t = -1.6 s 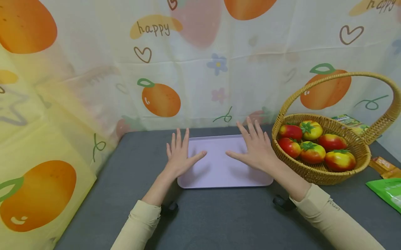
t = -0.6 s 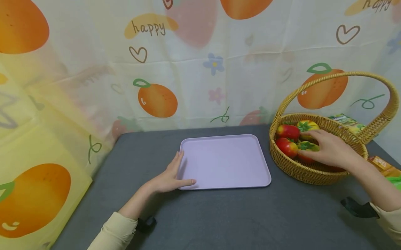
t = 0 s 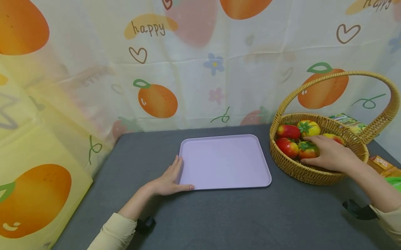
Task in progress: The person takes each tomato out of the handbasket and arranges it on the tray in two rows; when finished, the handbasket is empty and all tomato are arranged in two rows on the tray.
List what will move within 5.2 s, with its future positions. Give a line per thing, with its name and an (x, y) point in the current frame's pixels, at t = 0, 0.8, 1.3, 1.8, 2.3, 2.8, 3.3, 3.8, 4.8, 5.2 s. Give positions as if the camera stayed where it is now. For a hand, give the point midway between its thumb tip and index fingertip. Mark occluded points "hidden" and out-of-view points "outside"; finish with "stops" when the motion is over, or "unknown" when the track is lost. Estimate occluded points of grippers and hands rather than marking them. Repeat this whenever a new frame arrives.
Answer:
red-yellow tomato: (308, 150) (308, 150) (310, 148) (310, 146) (302, 145) (279, 148) (254, 150) (236, 151) (207, 146) (201, 145)
right hand: (296, 149) (296, 151) (300, 148) (298, 146) (290, 143) (268, 146) (245, 149) (228, 150) (201, 145) (194, 144)

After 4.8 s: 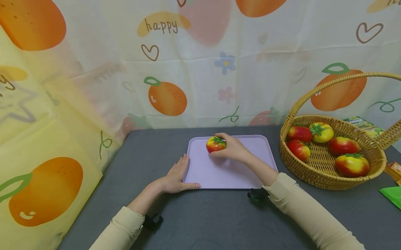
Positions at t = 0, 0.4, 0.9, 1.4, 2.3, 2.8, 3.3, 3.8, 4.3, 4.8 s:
red-yellow tomato: (216, 145) (209, 144) (204, 143) stops
right hand: (209, 144) (202, 143) (198, 142) (197, 142) (201, 140) (217, 140) (233, 143) (256, 142) (282, 142) (295, 139)

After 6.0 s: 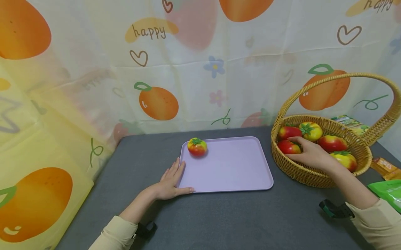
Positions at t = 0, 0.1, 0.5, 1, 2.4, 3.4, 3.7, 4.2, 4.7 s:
red-yellow tomato: (289, 148) (289, 148) (290, 146) (293, 144) (256, 149) (226, 146) (223, 144) (220, 142) (216, 142)
right hand: (281, 147) (281, 147) (282, 145) (287, 141) (249, 149) (220, 146) (217, 144) (214, 142) (209, 143)

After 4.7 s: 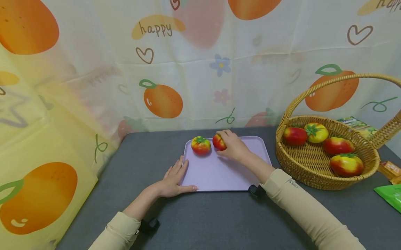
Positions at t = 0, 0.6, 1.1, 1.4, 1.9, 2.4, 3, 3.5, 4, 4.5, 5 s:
right hand: (213, 142) (214, 142) (214, 143) (214, 142) (221, 141) (233, 142) (257, 144) (281, 142) (308, 140) (324, 139) (325, 139)

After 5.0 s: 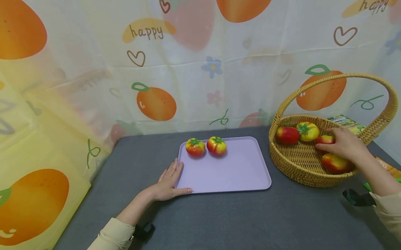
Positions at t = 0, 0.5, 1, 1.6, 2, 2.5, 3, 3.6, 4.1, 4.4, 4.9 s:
red-yellow tomato: (326, 142) (326, 141) (326, 141) (323, 141) (312, 142) (302, 144) (288, 149) (264, 154) (247, 153) (242, 150) (239, 146)
right hand: (317, 138) (318, 139) (316, 137) (311, 138) (301, 139) (291, 143) (277, 147) (254, 153) (238, 152) (234, 148) (231, 144)

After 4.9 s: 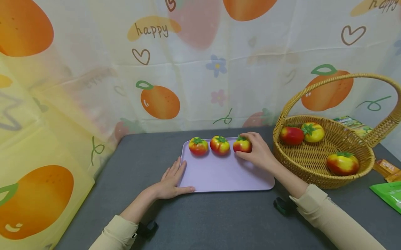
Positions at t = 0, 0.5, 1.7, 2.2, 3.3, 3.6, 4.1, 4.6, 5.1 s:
right hand: (235, 144) (234, 142) (235, 142) (235, 143) (255, 145) (271, 142) (284, 138) (285, 133) (283, 134)

